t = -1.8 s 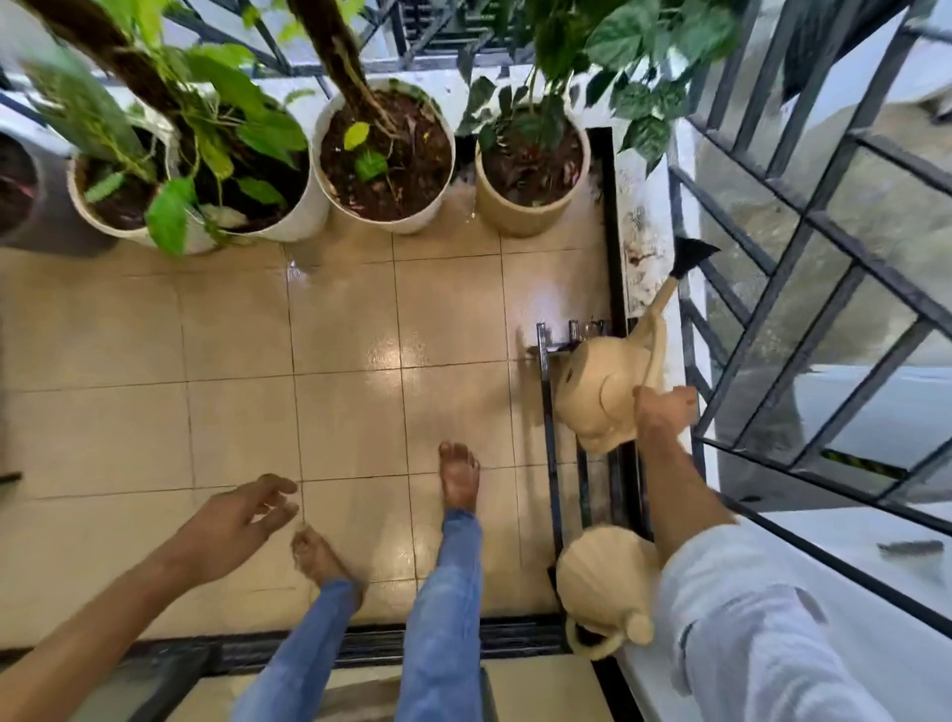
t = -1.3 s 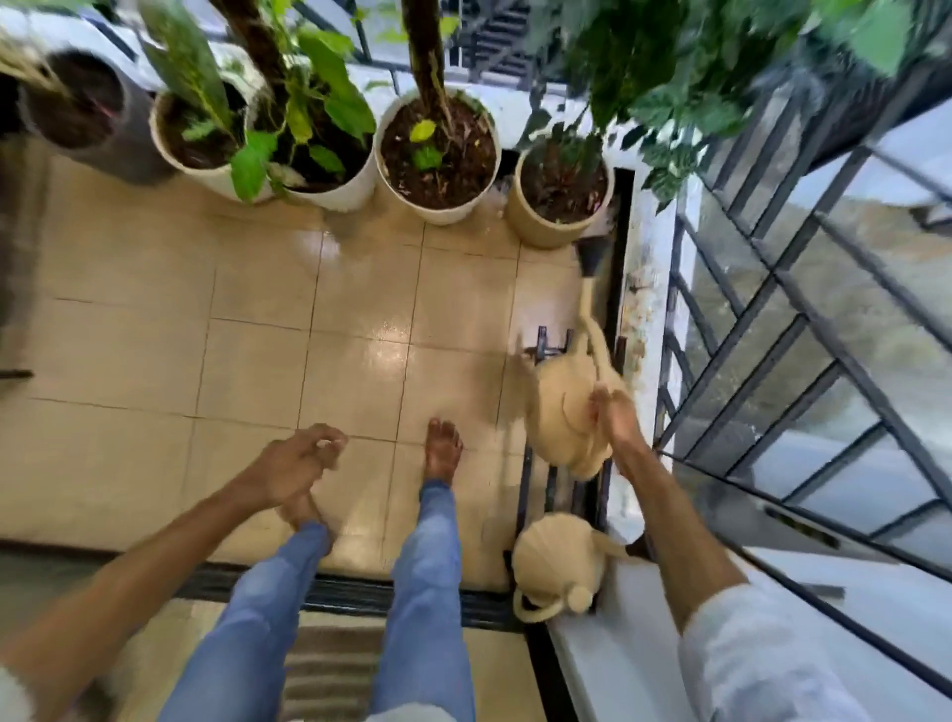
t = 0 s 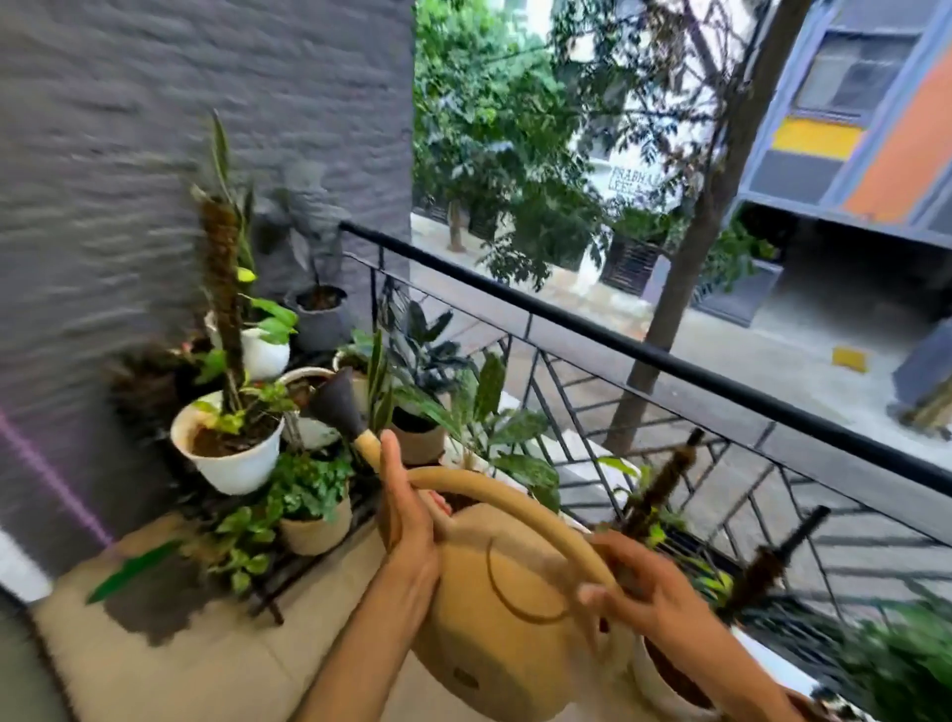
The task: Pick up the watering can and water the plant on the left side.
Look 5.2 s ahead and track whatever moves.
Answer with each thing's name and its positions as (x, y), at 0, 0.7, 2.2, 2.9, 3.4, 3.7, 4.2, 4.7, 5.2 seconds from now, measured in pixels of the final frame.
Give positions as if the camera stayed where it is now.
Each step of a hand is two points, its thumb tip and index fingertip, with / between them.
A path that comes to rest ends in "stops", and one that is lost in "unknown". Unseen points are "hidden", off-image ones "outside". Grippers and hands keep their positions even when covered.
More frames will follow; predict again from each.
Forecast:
tan watering can with black nozzle: (506, 603) (228, 426) (105, 270) (93, 271) (97, 275) (100, 276) (105, 270) (115, 264) (126, 272)
left hand: (388, 433)/(430, 481) (79, 331)/(133, 359) (91, 264)/(110, 261) (82, 271)/(97, 267) (86, 270)/(104, 269) (95, 272)/(114, 273) (113, 254)/(133, 264) (137, 255)/(154, 266) (144, 261)/(167, 274)
right hand: (575, 595)/(565, 558) (282, 366)/(290, 403) (96, 206)/(131, 245) (86, 206)/(116, 234) (93, 210)/(119, 244) (96, 210)/(122, 246) (108, 203)/(130, 240) (105, 186)/(122, 208) (119, 193)/(133, 219)

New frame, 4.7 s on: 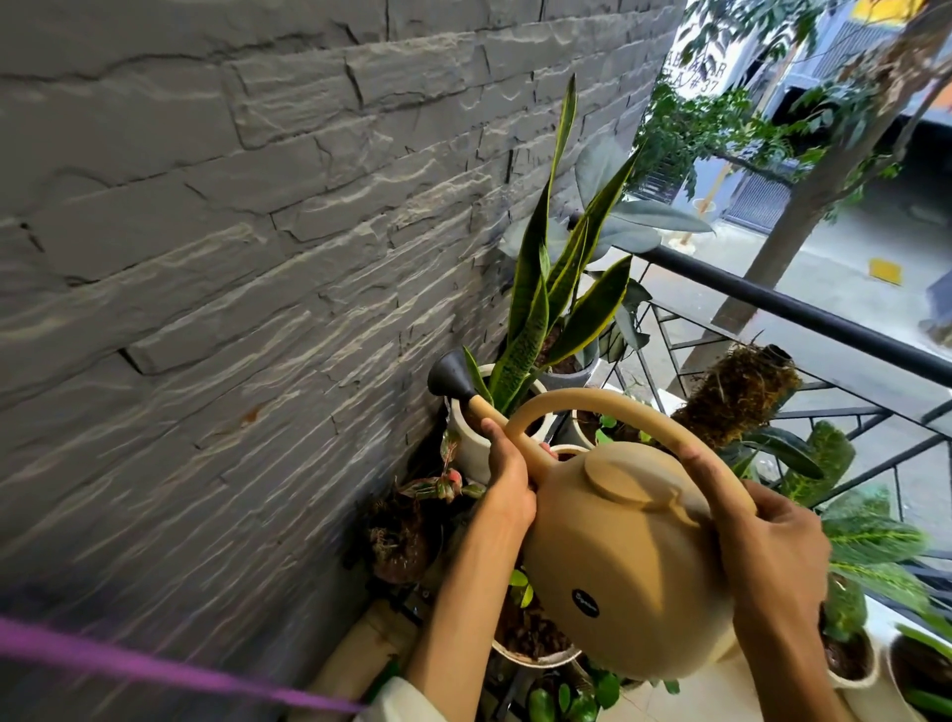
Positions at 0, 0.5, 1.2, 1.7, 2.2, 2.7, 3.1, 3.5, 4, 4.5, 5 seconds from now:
tan watering can with black nozzle: (628, 554) (629, 554) (661, 552) (618, 485) (579, 444) (549, 422) (542, 429) (551, 445) (569, 455) (631, 508) (874, 695)
left hand: (483, 415)/(532, 442) (486, 419)/(539, 447) (502, 421)/(559, 448) (511, 358)/(555, 394) (510, 343)/(548, 375) (499, 333)/(528, 361) (500, 335)/(528, 367) (506, 336)/(533, 376) (509, 334)/(539, 373) (522, 356)/(562, 395) (654, 482)/(692, 504)
right hand: (717, 441)/(699, 463) (715, 437)/(698, 473) (764, 438)/(717, 480) (703, 377)/(675, 441) (642, 330)/(621, 396) (602, 321)/(588, 383) (599, 334)/(582, 380) (621, 381)/(593, 422) (659, 403)/(628, 443) (757, 466)/(703, 514) outside

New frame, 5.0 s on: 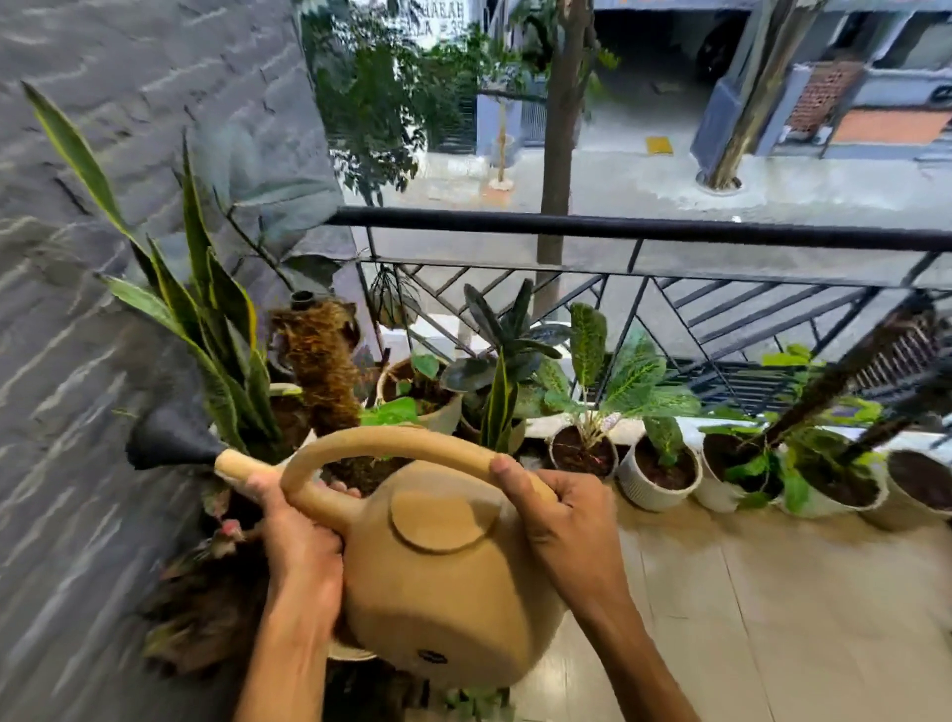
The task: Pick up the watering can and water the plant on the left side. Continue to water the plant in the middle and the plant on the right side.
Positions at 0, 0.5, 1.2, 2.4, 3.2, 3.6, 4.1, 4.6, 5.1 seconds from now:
tan watering can with black nozzle: (449, 566) (601, 448) (599, 257) (499, 233) (448, 237) (438, 241) (444, 241) stops
left hand: (258, 470)/(332, 464) (360, 370)/(449, 358) (421, 192)/(493, 206) (429, 220)/(410, 235) (394, 242)/(385, 253) (385, 247)/(379, 262) (393, 247)/(390, 257) (401, 242)/(397, 253) (396, 248)/(388, 260)
right hand: (509, 456)/(517, 522) (707, 297)/(690, 385) (667, 128)/(649, 187) (508, 160)/(512, 170) (438, 151)/(449, 180) (427, 153)/(439, 186) (434, 164)/(447, 194) stops

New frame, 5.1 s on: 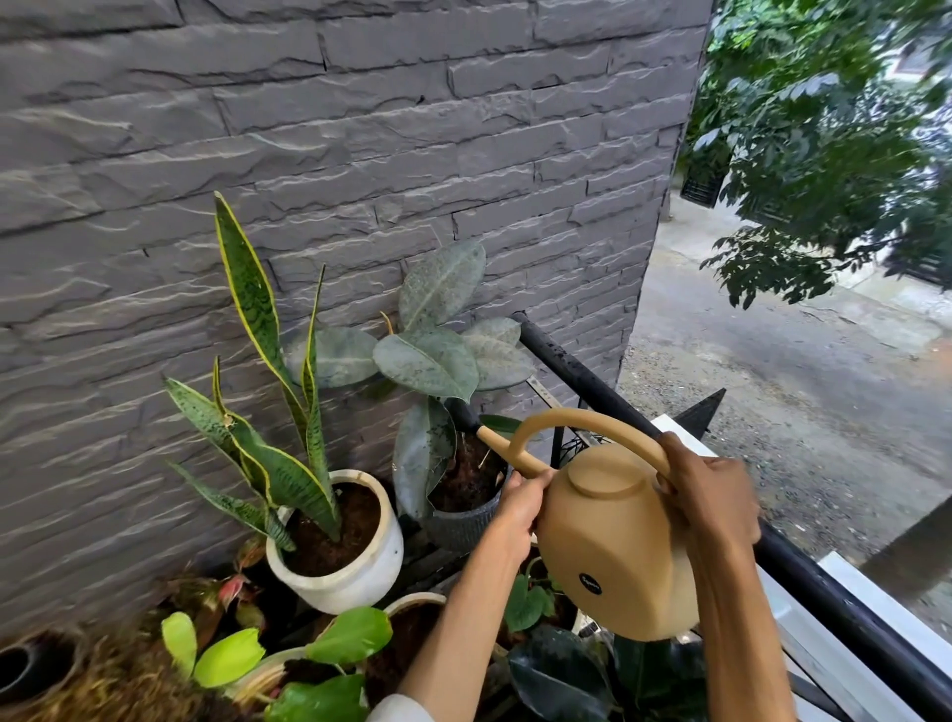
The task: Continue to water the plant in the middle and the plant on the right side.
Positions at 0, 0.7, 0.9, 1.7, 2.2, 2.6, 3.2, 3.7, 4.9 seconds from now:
tan watering can with black nozzle: (614, 534) (623, 543) (637, 553) (749, 654) (744, 648) (710, 619) (691, 608) (663, 634) outside
left hand: (551, 473)/(543, 471) (562, 479)/(539, 474) (576, 488)/(557, 481) (667, 571)/(643, 558) (660, 568)/(643, 555) (630, 550)/(606, 536) (612, 547)/(570, 523) (559, 590)/(509, 564) outside/(462, 693)
right hand: (670, 433)/(666, 489) (683, 445)/(673, 494) (701, 456)/(690, 508) (834, 538)/(821, 598) (827, 542)/(814, 596) (780, 516)/(772, 567) (764, 513)/(751, 555) (715, 526)/(720, 576) (634, 705)/outside

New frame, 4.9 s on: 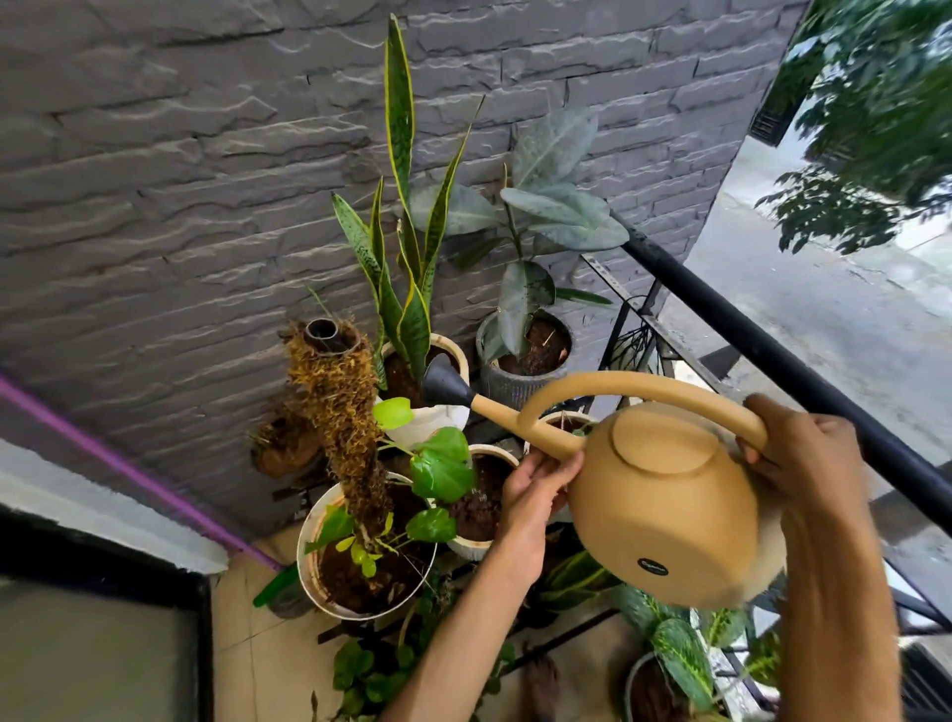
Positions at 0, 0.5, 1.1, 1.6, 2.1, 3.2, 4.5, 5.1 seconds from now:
tan watering can with black nozzle: (669, 497) (599, 665) (514, 666) (501, 635) (490, 637) (547, 666) outside outside
left hand: (581, 467)/(573, 452) (512, 591)/(508, 565) (426, 585)/(431, 563) (416, 565)/(422, 546) (419, 575)/(419, 544) (451, 579)/(450, 554) (465, 693)/(455, 667) (431, 703)/(424, 675)
right hand: (745, 415)/(740, 456) (697, 572)/(680, 610) (594, 564)/(573, 611) (581, 527)/(560, 578) (543, 541)/(541, 564) (615, 569)/(612, 594) (601, 613)/(618, 656) (543, 600)/(562, 641)

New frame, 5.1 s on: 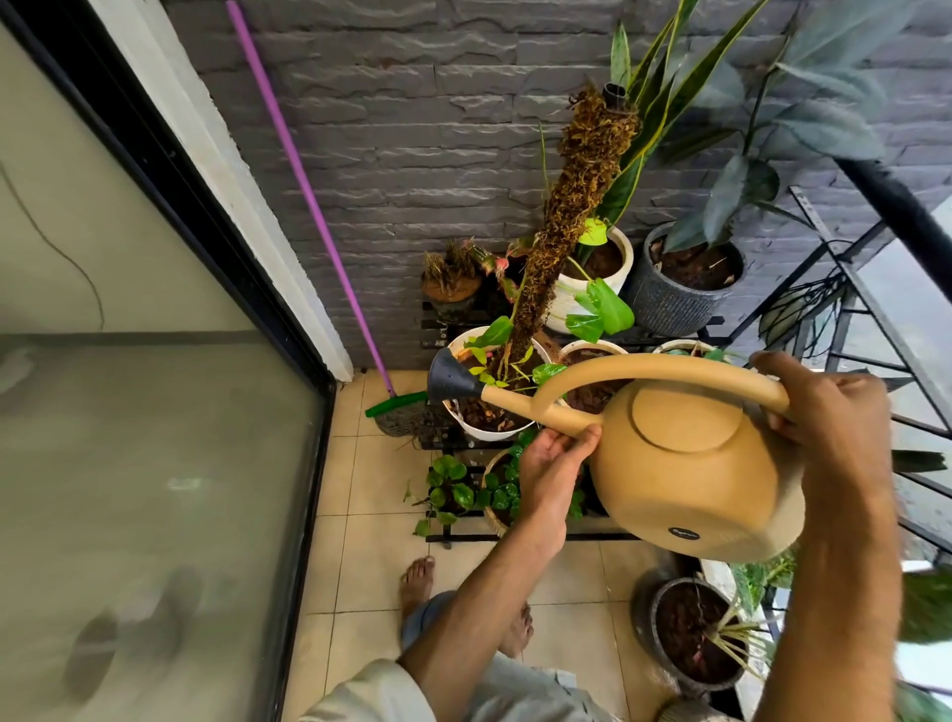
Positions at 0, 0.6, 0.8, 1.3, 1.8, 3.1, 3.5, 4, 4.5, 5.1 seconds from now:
tan watering can with black nozzle: (695, 459) (663, 446) (659, 444) (646, 445) (656, 448) (850, 522) (824, 501) (919, 534) outside outside
left hand: (597, 437)/(588, 424) (569, 429)/(561, 415) (565, 429)/(558, 416) (554, 431)/(547, 420) (563, 424)/(554, 411) (721, 472)/(709, 455) (704, 451)/(694, 435) (781, 446)/(775, 452) (924, 448)/(886, 445) outside/(913, 467)
right hand: (767, 349)/(763, 391) (722, 337)/(722, 380) (715, 335)/(716, 378) (699, 334)/(699, 378) (723, 351)/(723, 395) outside outside/(947, 439) outside outside outside

